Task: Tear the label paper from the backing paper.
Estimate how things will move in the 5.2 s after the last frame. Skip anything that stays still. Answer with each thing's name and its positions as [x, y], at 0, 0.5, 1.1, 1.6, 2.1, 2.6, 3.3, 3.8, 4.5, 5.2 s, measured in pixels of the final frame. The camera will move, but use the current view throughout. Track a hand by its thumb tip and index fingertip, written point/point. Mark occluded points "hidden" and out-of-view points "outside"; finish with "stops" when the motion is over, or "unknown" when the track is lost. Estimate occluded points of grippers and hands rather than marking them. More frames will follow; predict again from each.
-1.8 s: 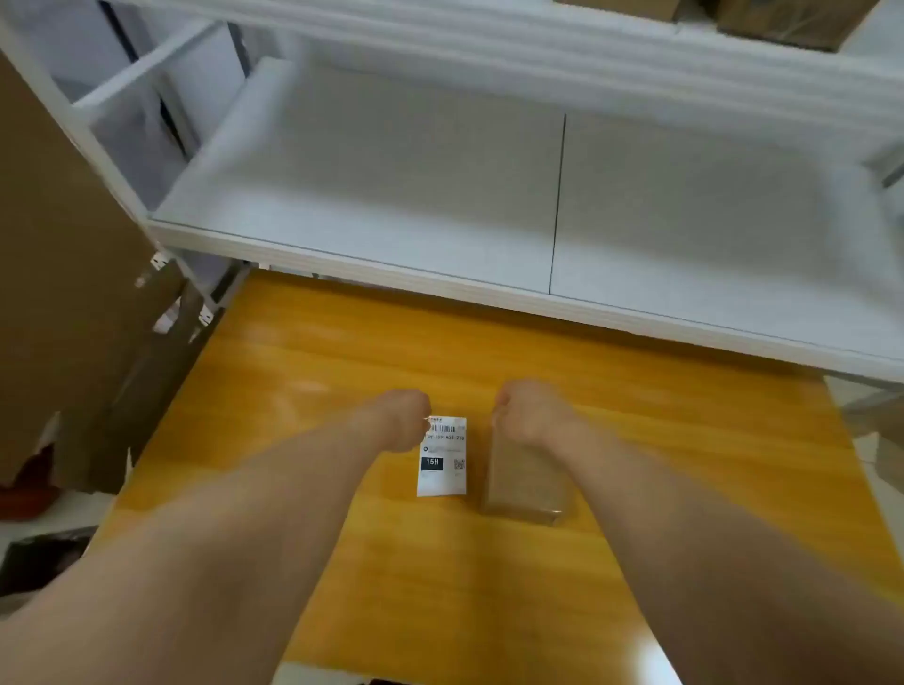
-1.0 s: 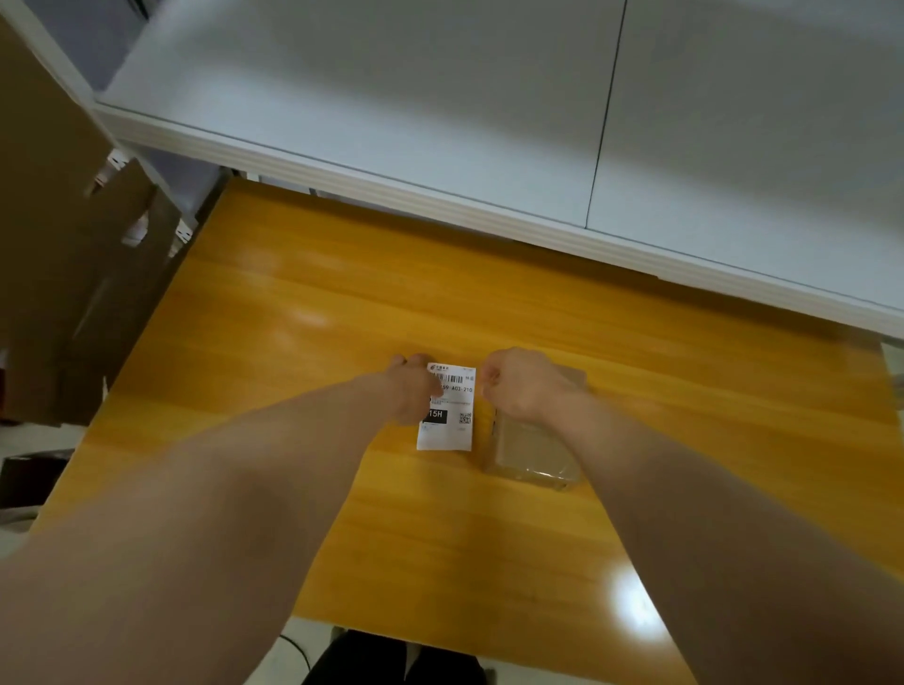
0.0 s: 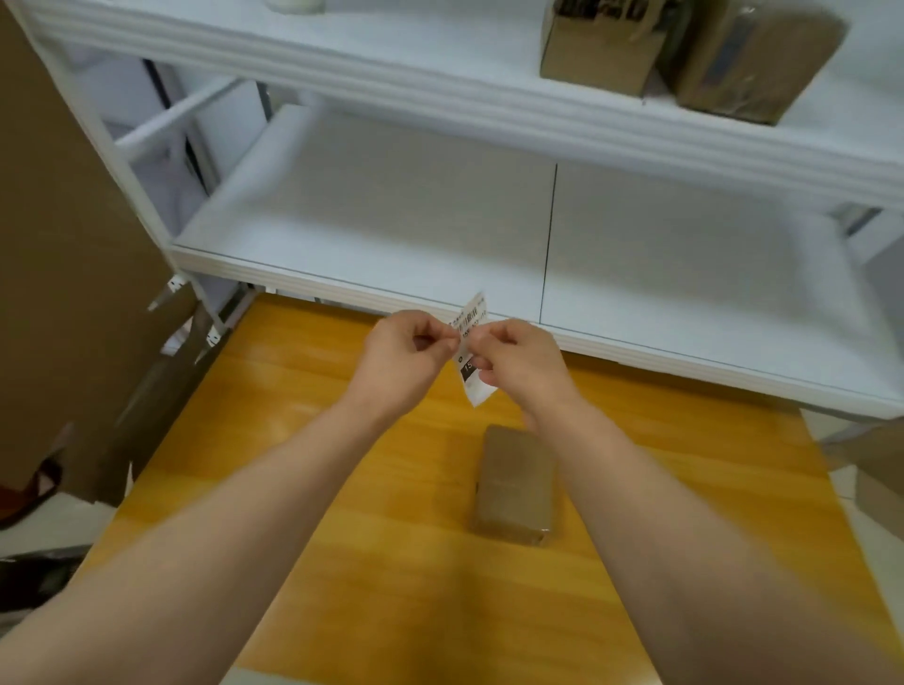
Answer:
white printed shipping label: [472, 349] [506, 309] [544, 327] [542, 328] [542, 337] [525, 354] [515, 369] [507, 393] [519, 399] [534, 377]
translucent white backing paper: hidden hidden hidden hidden hidden [512, 359] [493, 371] [491, 386] [493, 389] [500, 366]
left hand: [453, 340]/[455, 340] [476, 340]/[459, 315] [504, 370]/[507, 339] [504, 376]/[503, 342] [503, 379]/[503, 354] [497, 384]/[499, 378] [493, 351]/[499, 350] [491, 379]/[503, 388] [496, 357]/[500, 373] [496, 343]/[503, 345]
right hand: [478, 337]/[468, 338] [500, 332]/[482, 338] [535, 359]/[509, 374] [520, 365]/[506, 380] [522, 377]/[508, 392] [512, 376]/[501, 391] [501, 396]/[494, 414] [503, 378]/[502, 405] [523, 388]/[512, 407] [528, 377]/[522, 393]

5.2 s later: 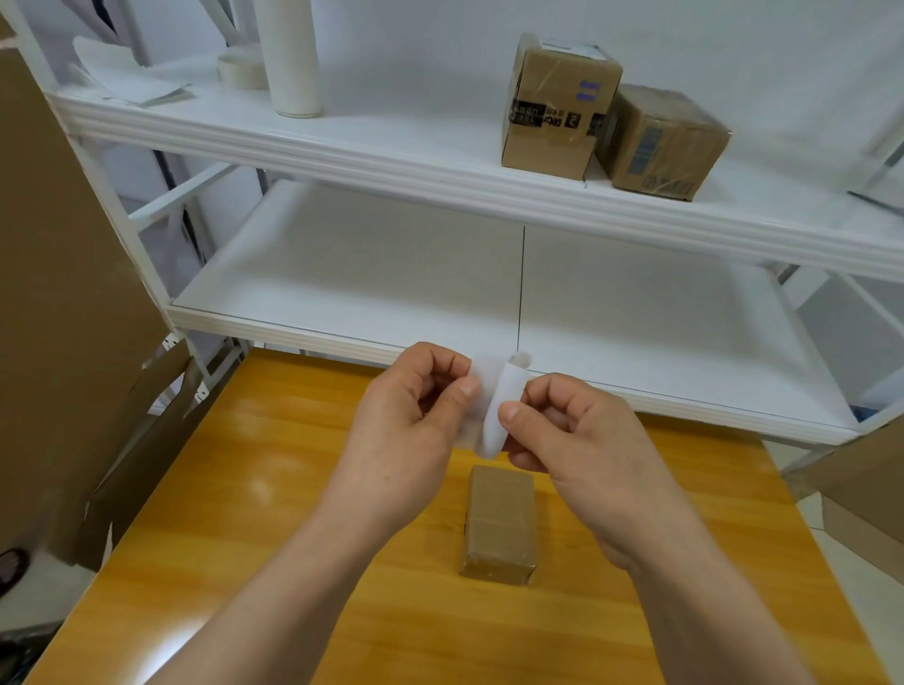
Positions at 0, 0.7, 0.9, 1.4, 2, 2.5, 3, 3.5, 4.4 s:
white printed shipping label: [504, 404] [499, 413] [496, 413] [484, 405] [486, 399] [502, 408] [515, 404] [506, 406] [498, 412]
translucent white backing paper: [477, 397] [466, 402] [464, 400] [449, 391] [446, 384] [454, 387] [474, 380] [452, 349] [442, 346]
left hand: [473, 379]/[479, 380] [471, 398]/[476, 375] [462, 397]/[483, 384] [460, 391]/[465, 372] [455, 387]/[469, 370] [470, 398]/[482, 376] [493, 409]/[484, 369] [451, 377]/[463, 355] [436, 364]/[438, 331]
right hand: [500, 405]/[496, 419] [504, 399]/[498, 407] [504, 398]/[496, 406] [489, 385]/[484, 394] [496, 392]/[483, 386] [490, 399]/[488, 381] [508, 392]/[506, 370] stops

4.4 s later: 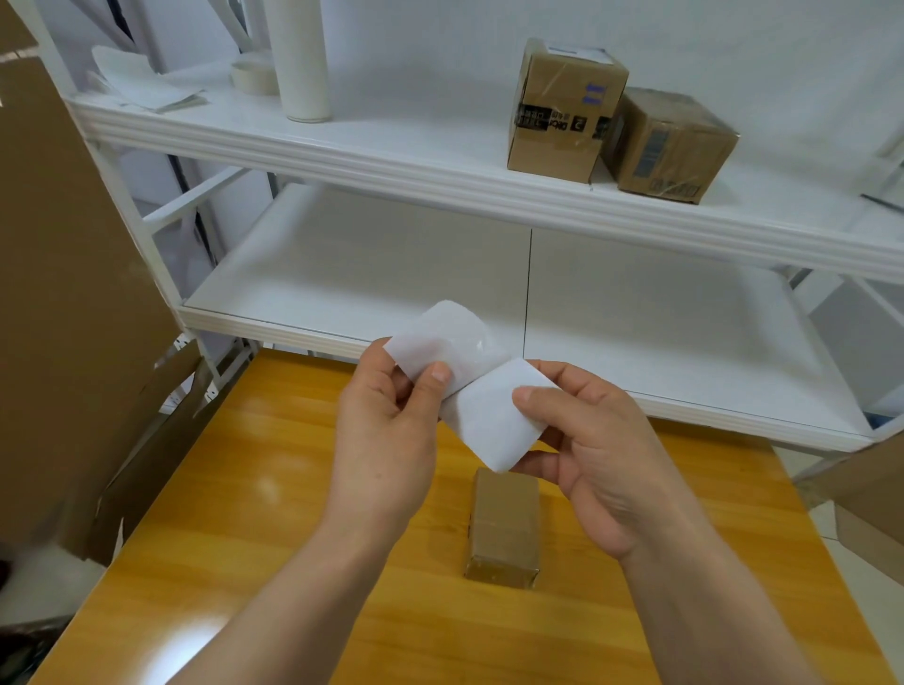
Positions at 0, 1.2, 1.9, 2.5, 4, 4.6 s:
white printed shipping label: [500, 412] [498, 429] [492, 420] [498, 433] [497, 440] [490, 439]
translucent white backing paper: [445, 346] [451, 342] [442, 336] [441, 345] [422, 360] [414, 344]
left hand: [439, 364]/[441, 332] [446, 369]/[470, 350] [439, 378]/[466, 353] [444, 381]/[466, 353] [419, 374]/[451, 339] [408, 373]/[427, 321]
right hand: [512, 395]/[504, 372] [516, 414]/[498, 388] [504, 375]/[485, 395] [505, 394]/[484, 395] [505, 415]/[483, 395] [497, 416]/[477, 383]

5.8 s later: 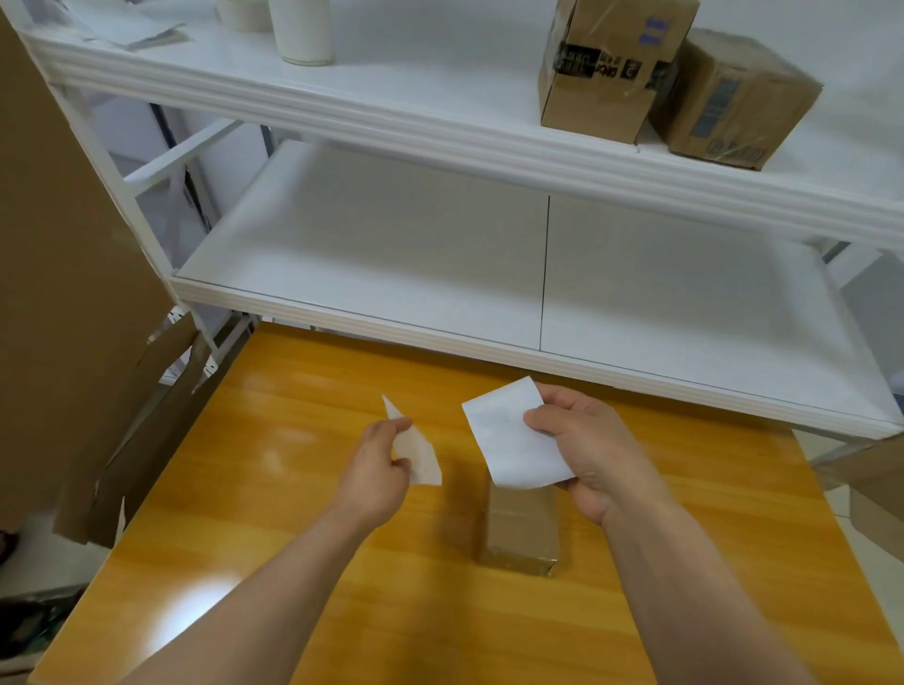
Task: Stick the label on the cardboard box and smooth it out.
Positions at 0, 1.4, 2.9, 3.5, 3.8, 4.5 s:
white printed shipping label: [517, 434] [524, 451] [521, 432] [535, 432] [541, 429] [538, 441]
translucent white backing paper: [414, 446] [400, 503] stops
left hand: [399, 455]/[407, 414] [494, 481]/[490, 418] [500, 396]/[503, 405] [522, 399]/[518, 413] [531, 399]/[530, 416] [538, 484]/[535, 370]
right hand: [522, 415]/[519, 387] [526, 435]/[527, 418] [547, 457]/[543, 449] [555, 442]/[558, 408] [561, 439]/[557, 420] [561, 418]/[553, 427]

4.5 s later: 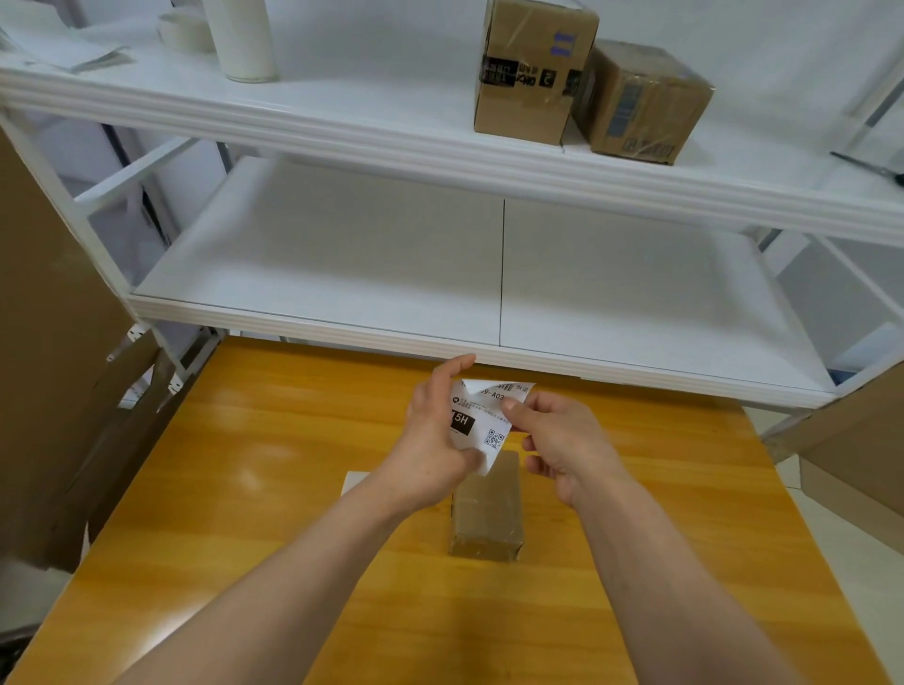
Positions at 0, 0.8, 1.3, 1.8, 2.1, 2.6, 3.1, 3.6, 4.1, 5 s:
white printed shipping label: [484, 421] [510, 483] [496, 505] [492, 492] stops
left hand: [486, 460]/[476, 354] [490, 466]/[489, 458] [467, 497]/[475, 480] [468, 486]/[473, 467] stops
right hand: [505, 398]/[499, 407] [528, 467]/[523, 471] [514, 489]/[509, 491] [508, 495]/[516, 482] [509, 492]/[518, 482] [505, 499]/[509, 490] [506, 495]/[508, 486] stops

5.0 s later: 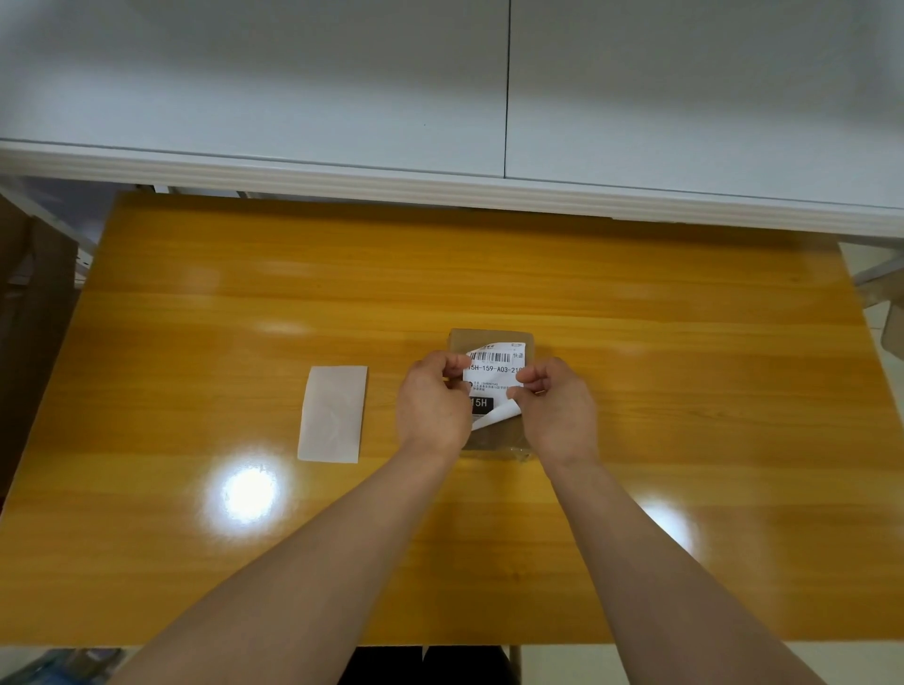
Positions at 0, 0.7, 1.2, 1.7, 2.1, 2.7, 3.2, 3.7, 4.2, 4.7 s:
left hand: [454, 382]/[462, 358] [463, 387]/[480, 373] [463, 387]/[476, 368] [455, 385]/[474, 363] [457, 387]/[470, 357] [457, 390]/[467, 341] [459, 394]/[465, 334] [504, 405]/[496, 357] [512, 431]/[501, 356] [477, 430]/[493, 358]
right hand: [513, 390]/[517, 379] [513, 391]/[510, 385] [504, 401]/[486, 380] [505, 401]/[482, 373] [502, 385]/[480, 365] [502, 384]/[476, 345] [500, 385]/[498, 336] [513, 398]/[510, 348] [517, 434]/[521, 395] [513, 436]/[516, 397]

